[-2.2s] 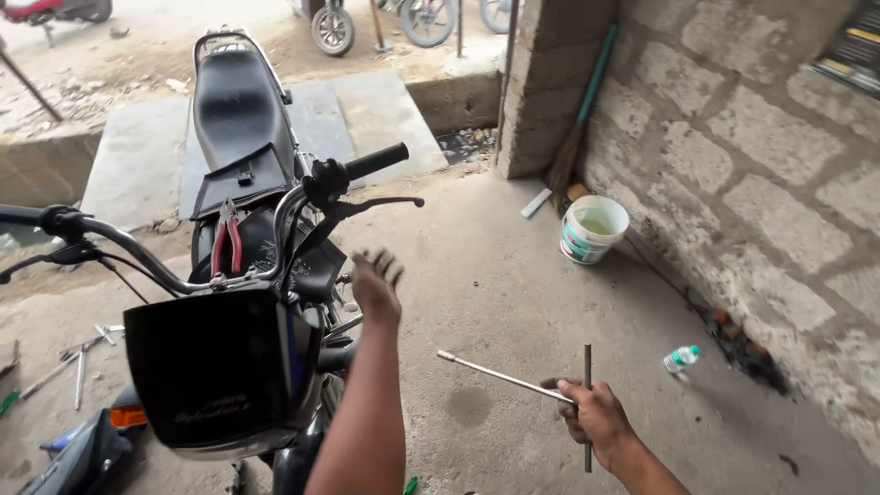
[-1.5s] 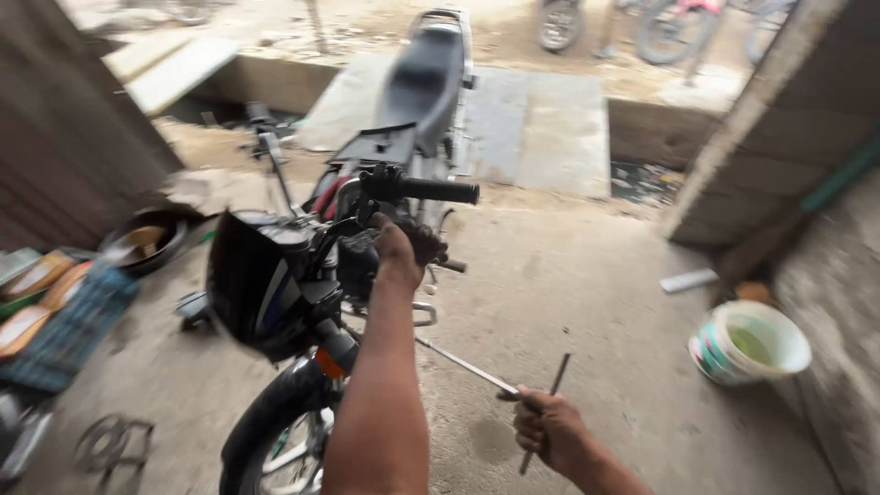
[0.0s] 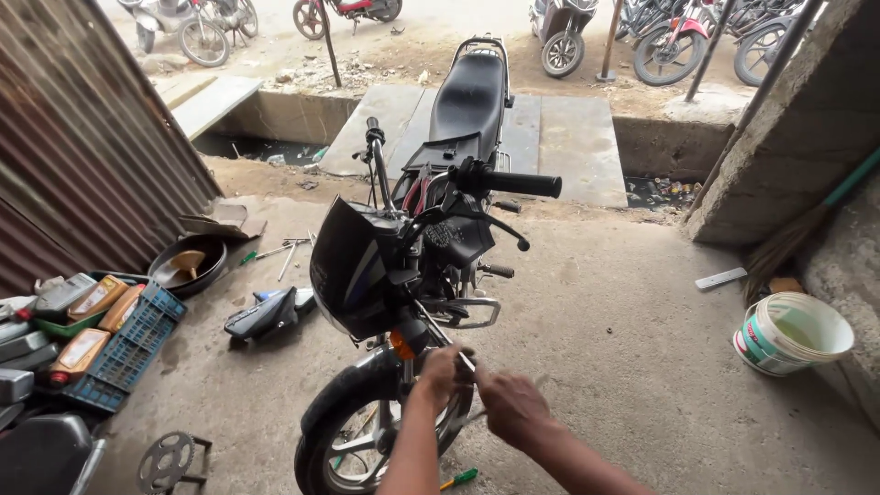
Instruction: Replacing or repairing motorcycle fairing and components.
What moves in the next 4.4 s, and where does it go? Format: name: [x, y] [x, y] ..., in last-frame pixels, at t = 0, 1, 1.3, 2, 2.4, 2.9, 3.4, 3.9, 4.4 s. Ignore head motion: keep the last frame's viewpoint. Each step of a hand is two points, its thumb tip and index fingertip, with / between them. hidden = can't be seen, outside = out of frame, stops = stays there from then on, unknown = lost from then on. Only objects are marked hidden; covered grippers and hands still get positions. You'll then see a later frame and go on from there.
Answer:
T-handle socket wrench: [451, 346] [455, 350] [454, 348] [451, 350] [476, 374] [496, 410] [517, 447] [466, 491] [466, 491]
left hand: [453, 343]/[473, 354] [454, 354]/[477, 368] [456, 362]/[493, 382] [470, 366]/[488, 385] [478, 389]/[500, 423] outside unknown
right hand: [493, 387]/[486, 387] [474, 397]/[487, 416] [472, 380]/[474, 396] [477, 379]/[469, 399] [513, 406]/[504, 422] unknown

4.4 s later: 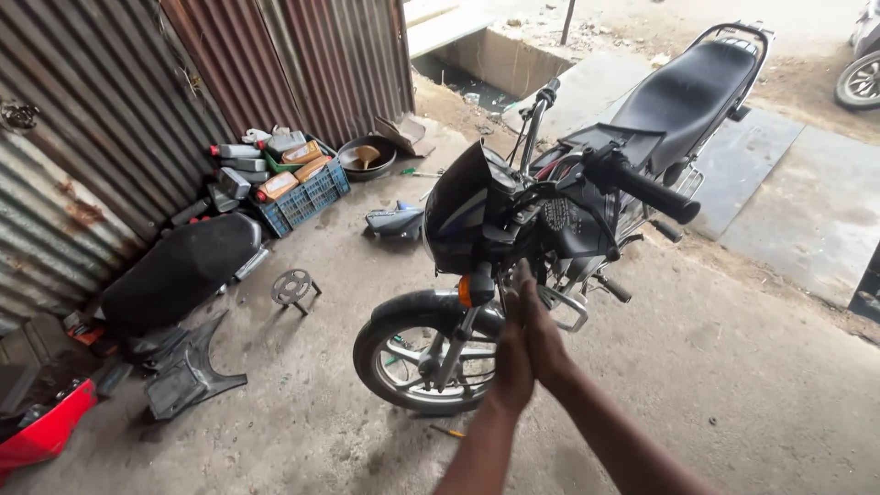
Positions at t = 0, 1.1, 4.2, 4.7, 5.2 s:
left hand: [515, 302]/[520, 275] [404, 263]/[421, 272] [476, 162]/[478, 165] unknown
right hand: [530, 286]/[525, 263] [372, 276]/[390, 287] [467, 174]/[466, 183] unknown

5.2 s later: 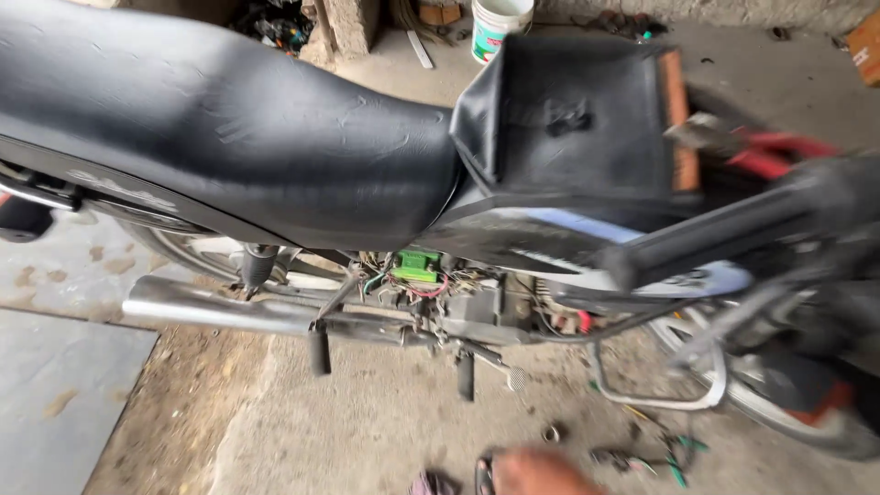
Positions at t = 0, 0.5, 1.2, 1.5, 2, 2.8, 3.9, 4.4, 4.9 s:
motorcycle wiring harness: [461, 289] [467, 327] [497, 279] [496, 262] [497, 279] [508, 274] [502, 270] [506, 274] [533, 290]
left hand: [483, 411]/[479, 406] [473, 332]/[469, 330] [508, 267]/[500, 263] [502, 263]/[495, 263] [493, 283]/[493, 276] [497, 281]/[490, 281] [494, 303]/[491, 294] [503, 312]/[503, 304] [546, 354]/[534, 350]
right hand: [488, 445]/[497, 434] [466, 319]/[479, 321] [497, 336]/[503, 336] [495, 341]/[497, 345] [518, 316]/[517, 313] [525, 308]/[521, 304] [506, 285]/[506, 280] [509, 291]/[509, 292] [559, 333]/[562, 333]

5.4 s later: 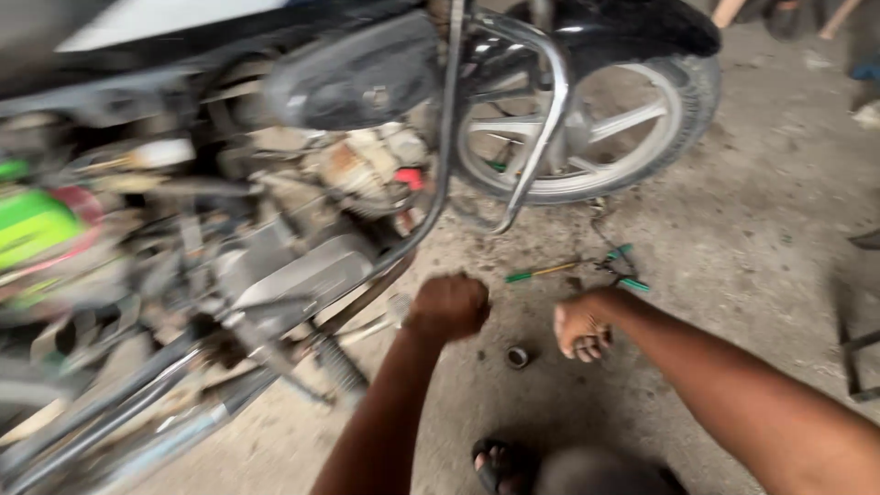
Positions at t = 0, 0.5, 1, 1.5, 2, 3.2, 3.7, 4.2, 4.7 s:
green-handled wire stripper: [617, 269] [617, 269] [617, 269] [673, 331] [579, 260] [196, 135] [168, 132] [106, 107] [186, 146]
motorcycle wiring harness: [206, 190] [206, 190] [206, 190] [206, 190] [206, 190] [169, 155] [174, 160] [136, 144] [183, 169]
left hand: [485, 304]/[473, 303] [533, 363]/[526, 355] [564, 349]/[554, 310] [558, 345]/[554, 335] [410, 289]/[414, 281] [131, 160]/[139, 183] [120, 161]/[143, 176] [115, 163]/[118, 129] [153, 186]/[143, 198]
right hand: [566, 356]/[573, 358] [679, 353]/[680, 343] [653, 341]/[659, 331] [680, 351]/[689, 369] [623, 267]/[577, 256] [163, 155]/[188, 160] [172, 125]/[153, 127] [112, 119]/[59, 104] [139, 152]/[144, 131]

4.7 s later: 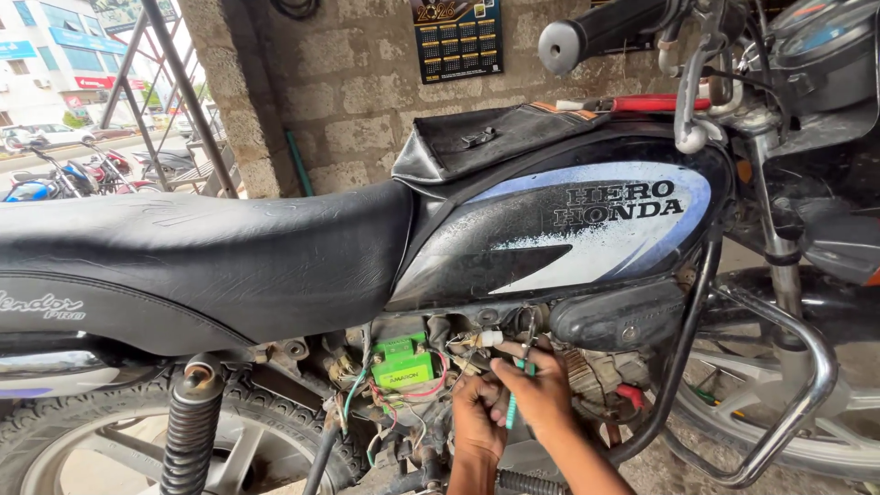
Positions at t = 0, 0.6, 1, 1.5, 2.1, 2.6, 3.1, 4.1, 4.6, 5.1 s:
green-handled wire stripper: [521, 366] [516, 377] [519, 366] [521, 376] [504, 389] [508, 385] [515, 384] [542, 397] [519, 410] [511, 419]
left hand: [490, 384]/[482, 390] [476, 387]/[477, 391] [479, 368]/[486, 352] [471, 352]/[471, 344] [476, 346]/[477, 347] [479, 346]/[480, 344] [483, 359]/[482, 361] [463, 379]/[484, 353] [499, 387]/[497, 356] [483, 385]/[493, 360]
right hand: [496, 363]/[498, 349] [489, 365]/[491, 368] [496, 358]/[494, 359] [507, 390]/[507, 393] [496, 401]/[511, 352] [501, 399]/[511, 358] [506, 402]/[511, 365] [525, 391]/[530, 376] [505, 401]/[499, 391] [498, 399]/[491, 395]

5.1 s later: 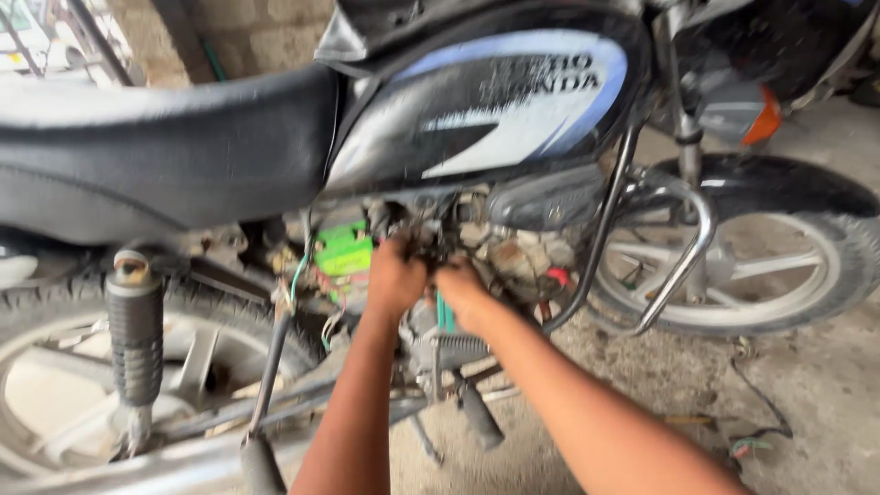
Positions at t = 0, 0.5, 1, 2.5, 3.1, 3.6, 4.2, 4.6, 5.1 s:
green-handled wire stripper: [444, 292] [449, 286] [449, 266] [437, 266] [482, 263] [495, 329] [476, 313] [491, 338] [476, 313]
motorcycle wiring harness: [426, 253] [421, 261] [417, 238] [418, 247] [432, 251] [432, 267] [436, 256] [429, 259] [434, 264]
left hand: [413, 258]/[422, 236] [422, 256]/[426, 241] [410, 248]/[399, 256] [412, 248]/[411, 253] [439, 272]/[423, 249] [413, 292]/[426, 246] [431, 252]/[435, 262] [426, 253]/[426, 263] [430, 258]/[433, 266]
right hand: [429, 272]/[423, 270] [431, 262]/[425, 261] [431, 250]/[430, 250] [439, 286]/[440, 269] [456, 239]/[460, 240] [447, 276]/[446, 254] [449, 264]/[450, 272] [443, 281]/[437, 256] [453, 262]/[450, 271]

